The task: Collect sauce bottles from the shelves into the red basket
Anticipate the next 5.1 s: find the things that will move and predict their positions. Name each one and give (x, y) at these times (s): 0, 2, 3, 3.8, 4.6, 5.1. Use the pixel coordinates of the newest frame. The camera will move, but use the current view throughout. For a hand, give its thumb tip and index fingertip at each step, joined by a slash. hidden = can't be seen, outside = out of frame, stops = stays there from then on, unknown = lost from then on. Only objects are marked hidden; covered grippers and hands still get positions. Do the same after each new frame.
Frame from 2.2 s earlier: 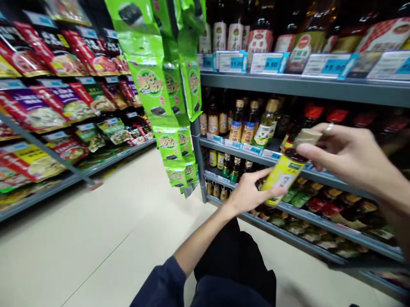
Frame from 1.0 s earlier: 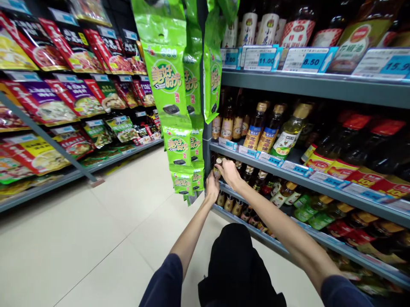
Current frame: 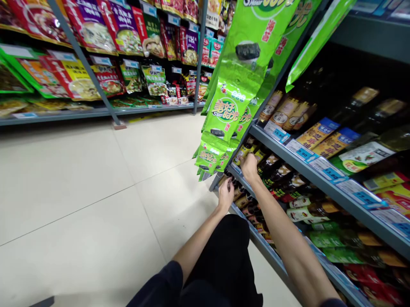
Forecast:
yellow-label bottle with gold cap: hidden hidden hidden (259, 171) (258, 161) (257, 162)
left hand: (232, 184)/(234, 178) (247, 262)/(239, 252) unknown
right hand: (242, 157)/(246, 157) outside unknown

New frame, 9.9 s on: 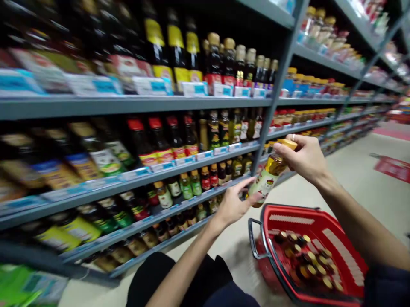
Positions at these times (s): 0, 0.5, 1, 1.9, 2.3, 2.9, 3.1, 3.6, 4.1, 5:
pale-label oil bottle with orange cap: (268, 177) (195, 193) (205, 200) (207, 209) (222, 211) (205, 205) (186, 200) (157, 202) (159, 199) (148, 62)
left hand: (262, 193)/(257, 178) (209, 209)/(200, 197) (215, 218)/(204, 201) (216, 218)/(210, 206) (221, 219)/(217, 206) (211, 211)/(206, 194) (192, 204)/(186, 188) (159, 211)/(151, 198) (154, 192)/(166, 179) (138, 77)/(158, 104)
right hand: (271, 145)/(287, 155) (196, 180)/(200, 175) (202, 183)/(203, 177) (204, 196)/(210, 194) (217, 199)/(224, 197) (200, 185)/(208, 183) (177, 173)/(184, 172) (133, 183)/(150, 182) (138, 148)/(151, 158) outside/(149, 22)

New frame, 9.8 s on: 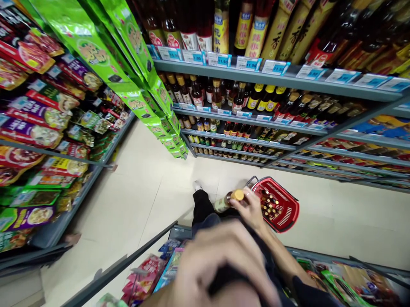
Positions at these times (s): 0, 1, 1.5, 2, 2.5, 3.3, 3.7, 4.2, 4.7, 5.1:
pale-label oil bottle with orange cap: (227, 201) (223, 167) (231, 151) (229, 146) stops
left hand: (240, 232)/(250, 236) (225, 172)/(226, 166) (230, 154)/(230, 151) (228, 148)/(229, 146) (229, 147)/(229, 145) (224, 145)/(222, 141) (225, 145)/(223, 143) (220, 149)/(221, 148) stops
right hand: (231, 198)/(234, 196) (225, 166)/(226, 161) (230, 151)/(231, 147) (228, 149)/(229, 145) (229, 143)/(230, 142) (228, 141)/(230, 141) unknown

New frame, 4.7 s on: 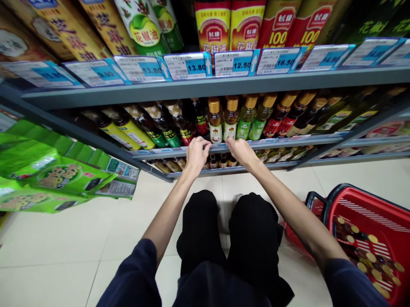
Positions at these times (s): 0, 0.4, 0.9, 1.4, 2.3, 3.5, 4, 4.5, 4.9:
dark sauce bottle with yellow labels: hidden hidden hidden hidden (347, 194) (234, 192) (216, 201) (212, 206) (213, 185)
left hand: (210, 144)/(212, 145) (212, 141)/(211, 142) (213, 215)/(209, 221) (209, 207)/(207, 210) (322, 192)/(319, 187) (211, 192)/(237, 177) (200, 198)/(219, 185) unknown
right hand: (228, 144)/(227, 143) (237, 141)/(238, 137) (376, 260)/(381, 264) (376, 260)/(385, 265) unknown

